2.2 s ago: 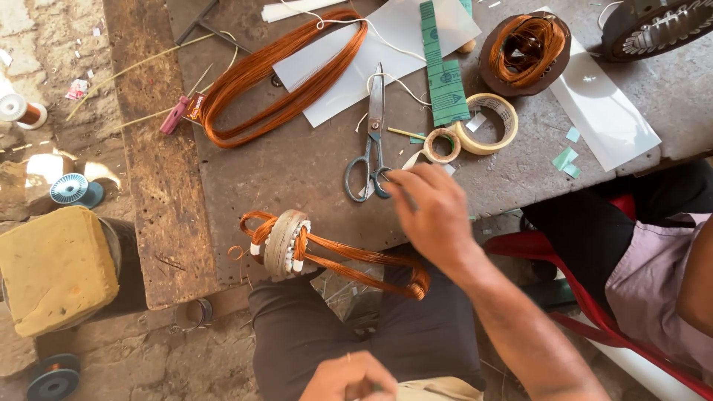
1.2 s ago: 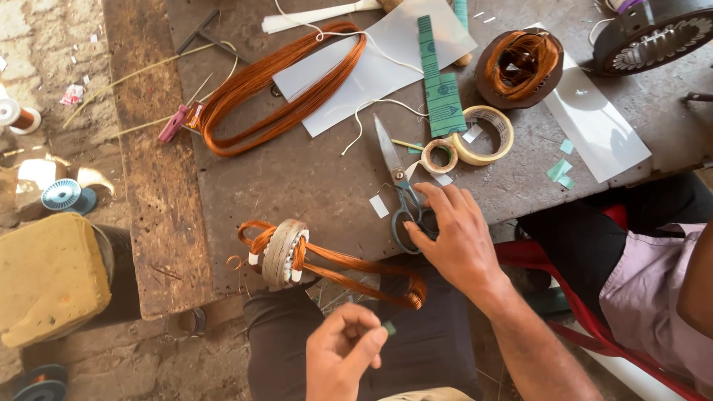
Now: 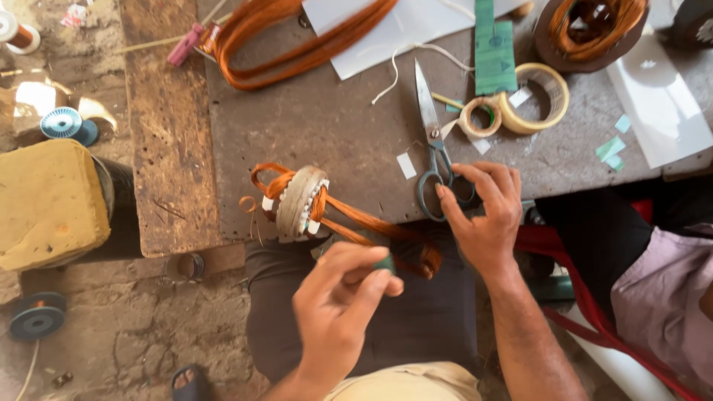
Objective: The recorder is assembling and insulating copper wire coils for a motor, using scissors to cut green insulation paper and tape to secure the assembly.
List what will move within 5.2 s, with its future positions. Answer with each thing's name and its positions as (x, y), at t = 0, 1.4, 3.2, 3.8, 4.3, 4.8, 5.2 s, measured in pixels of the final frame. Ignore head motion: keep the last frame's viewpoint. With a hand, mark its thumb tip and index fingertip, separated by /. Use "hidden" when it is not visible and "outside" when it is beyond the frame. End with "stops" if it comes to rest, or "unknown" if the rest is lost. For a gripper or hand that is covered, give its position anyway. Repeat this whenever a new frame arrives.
small green insulation paper piece: (384, 264) (268, 276) (390, 261) hidden hidden hidden (385, 301)
left hand: (382, 278)/(381, 254) (271, 278)/(269, 265) (390, 267)/(396, 250) unknown

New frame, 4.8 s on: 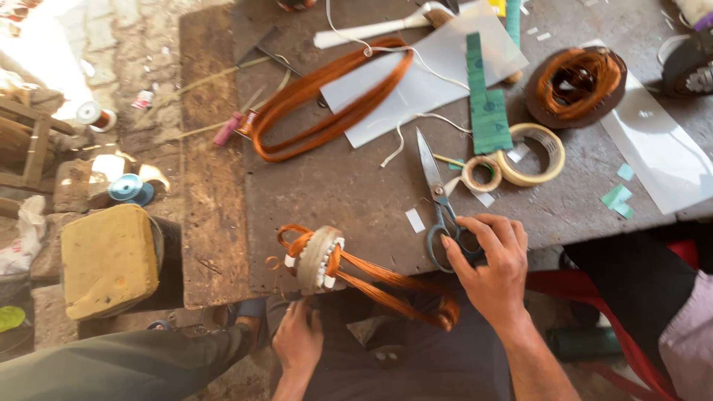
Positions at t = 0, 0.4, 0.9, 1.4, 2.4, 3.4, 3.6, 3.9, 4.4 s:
small green insulation paper piece: hidden (407, 347) (331, 301) (241, 247) (252, 234) (255, 226) (258, 226) (260, 231) (261, 231)
large green printed insulation sheet: hidden hidden hidden hidden hidden hidden outside outside (666, 58)
left hand: (314, 313)/(309, 297) (402, 351)/(407, 341) (391, 334)/(389, 326) (241, 247)/(231, 243) (255, 237)/(243, 227) (261, 231)/(253, 222) (262, 232)/(255, 223) stops
right hand: (449, 241)/(462, 220) (448, 244)/(460, 224) (453, 241)/(469, 218) (471, 240)/(480, 223) (520, 204)/(526, 210) (547, 206)/(546, 202) (622, 202)/(624, 192) (596, 151)/(681, 113) (712, 100)/outside

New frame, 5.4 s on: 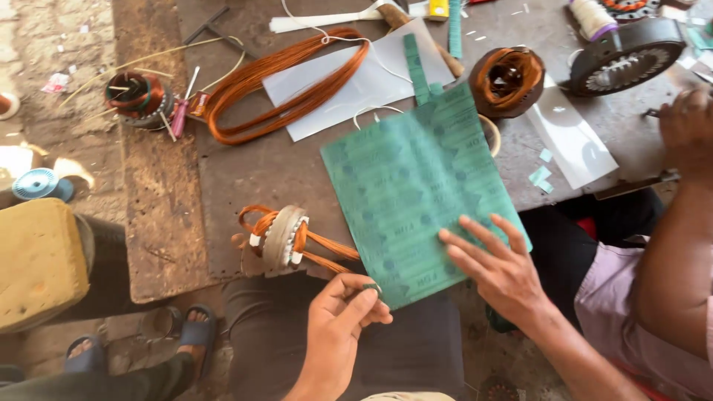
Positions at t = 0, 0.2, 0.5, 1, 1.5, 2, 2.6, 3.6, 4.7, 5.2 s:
scissors with blue-grey handles: (374, 118) (374, 118) (374, 118) (374, 118) (374, 118) (374, 118) (374, 118) (374, 118) hidden (438, 283)
small green insulation paper piece: (372, 290) (378, 307) (381, 304) (404, 306) (397, 311) (397, 313) (397, 315) hidden hidden hidden
large green printed insulation sheet: (423, 195) (419, 197) (415, 199) (417, 195) (428, 201) (430, 199) (431, 201) (432, 199) (462, 167) (428, 176)
left hand: (371, 294)/(375, 287) (378, 311)/(379, 307) (382, 308)/(385, 304) (392, 312)/(392, 297) (390, 315)/(373, 286) (385, 314)/(389, 307) (388, 318)/(392, 311) (403, 312)/(402, 307) (391, 269)/(389, 265) (374, 276)/(372, 273)
right hand: (469, 254)/(452, 248) (466, 262)/(438, 247) (463, 265)/(440, 248) (423, 303)/(411, 298) (406, 307)/(403, 297) (407, 311)/(405, 301) (407, 316)/(406, 303) (418, 316)/(418, 303) (438, 270)/(436, 263) (443, 344)/(424, 312)

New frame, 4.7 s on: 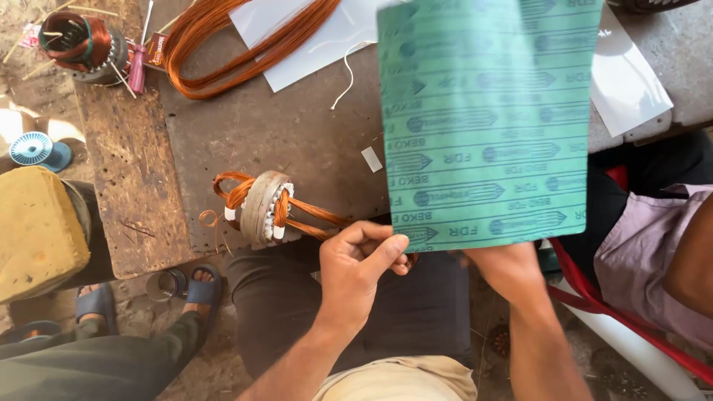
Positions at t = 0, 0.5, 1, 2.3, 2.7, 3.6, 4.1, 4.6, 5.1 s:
scissors with blue-grey handles: hidden (454, 255) (442, 330) (427, 314) (459, 300) (484, 232) stops
large green printed insulation sheet: (486, 120) (443, 131) (444, 138) (445, 136) (444, 131) (434, 134) (427, 136) stops
left hand: (398, 240)/(397, 236) (382, 246)/(380, 242) (386, 249)/(384, 244) (385, 253)/(385, 249) (386, 250)/(384, 247) (379, 254)/(388, 249) (386, 264)/(390, 252) (388, 265)/(392, 254) (390, 260)/(388, 254)
right hand: (456, 237)/(455, 228) (458, 316)/(440, 279) (427, 372)/(437, 362) (409, 356)/(421, 340) (427, 331)/(435, 326) (415, 255)/(445, 242) stops

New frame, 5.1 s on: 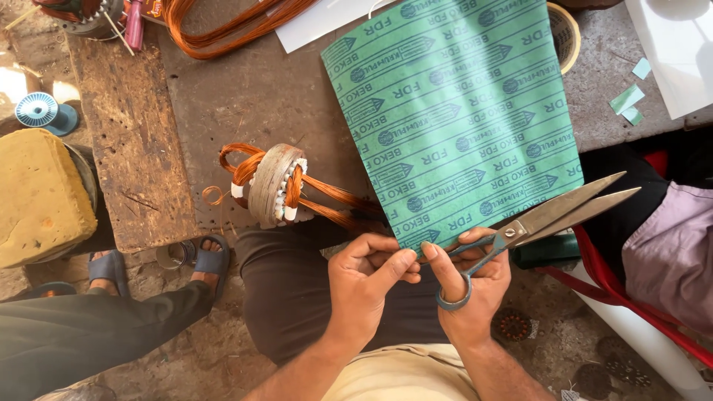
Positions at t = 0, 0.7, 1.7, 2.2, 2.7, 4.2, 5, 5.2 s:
scissors with blue-grey handles: (511, 233) (445, 318) (439, 308) (450, 305) (446, 300) (438, 298) (437, 284) (438, 279)
small green insulation paper piece: (413, 247) (408, 241) (409, 243) (393, 219) (374, 189) (372, 193) hidden hidden
large green printed insulation sheet: (452, 120) (448, 114) (456, 121) (464, 117) (465, 115) (465, 119) (468, 115) (474, 123)
small stator with protruding copper coil: (276, 185) (276, 185) (276, 185) (272, 167) (276, 186) stops
left hand: (406, 255)/(404, 248) (394, 245)/(391, 243) (398, 250)/(396, 245) (359, 160)/(360, 137) (364, 211)/(371, 190) (420, 240)/(407, 183) (423, 224)/(406, 163) (421, 224)/(401, 158)
right hand: (433, 250)/(465, 238) (425, 367)/(432, 349) (419, 355)/(436, 347) (424, 351)/(436, 336) (420, 345)/(435, 334) (415, 343)/(434, 338) (414, 331)/(432, 328) (414, 324)/(430, 319)

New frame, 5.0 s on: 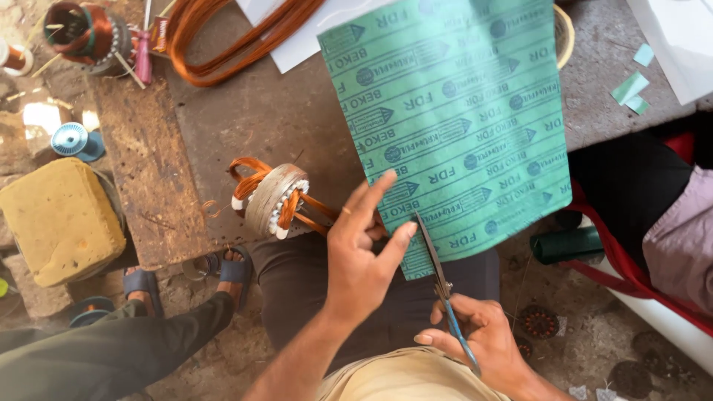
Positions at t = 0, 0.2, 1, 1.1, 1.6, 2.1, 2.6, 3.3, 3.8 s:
scissors with blue-grey handles: (442, 288) (442, 284) (441, 277) (441, 276) (448, 286) (441, 267) (442, 265) (448, 276) (439, 257)
large green printed insulation sheet: (450, 125) (456, 132) (455, 138) (455, 136) (458, 152) (472, 165) (463, 157) (466, 159) (475, 157)
left hand: (415, 234)/(393, 176) (413, 233)/(388, 171) (409, 223)/(385, 166) (407, 219)/(379, 158) (411, 228)/(381, 164) (416, 242)/(396, 184) (407, 227)/(382, 161) (408, 226)/(383, 158) (405, 219)/(384, 151)
right hand: (421, 337)/(440, 333) (420, 330)/(437, 324) (417, 323)/(436, 320) (417, 322)/(436, 319) (431, 340)/(448, 337) (427, 319)/(438, 317) (428, 316)/(423, 300) (431, 330)/(428, 308) (419, 310)/(419, 296)

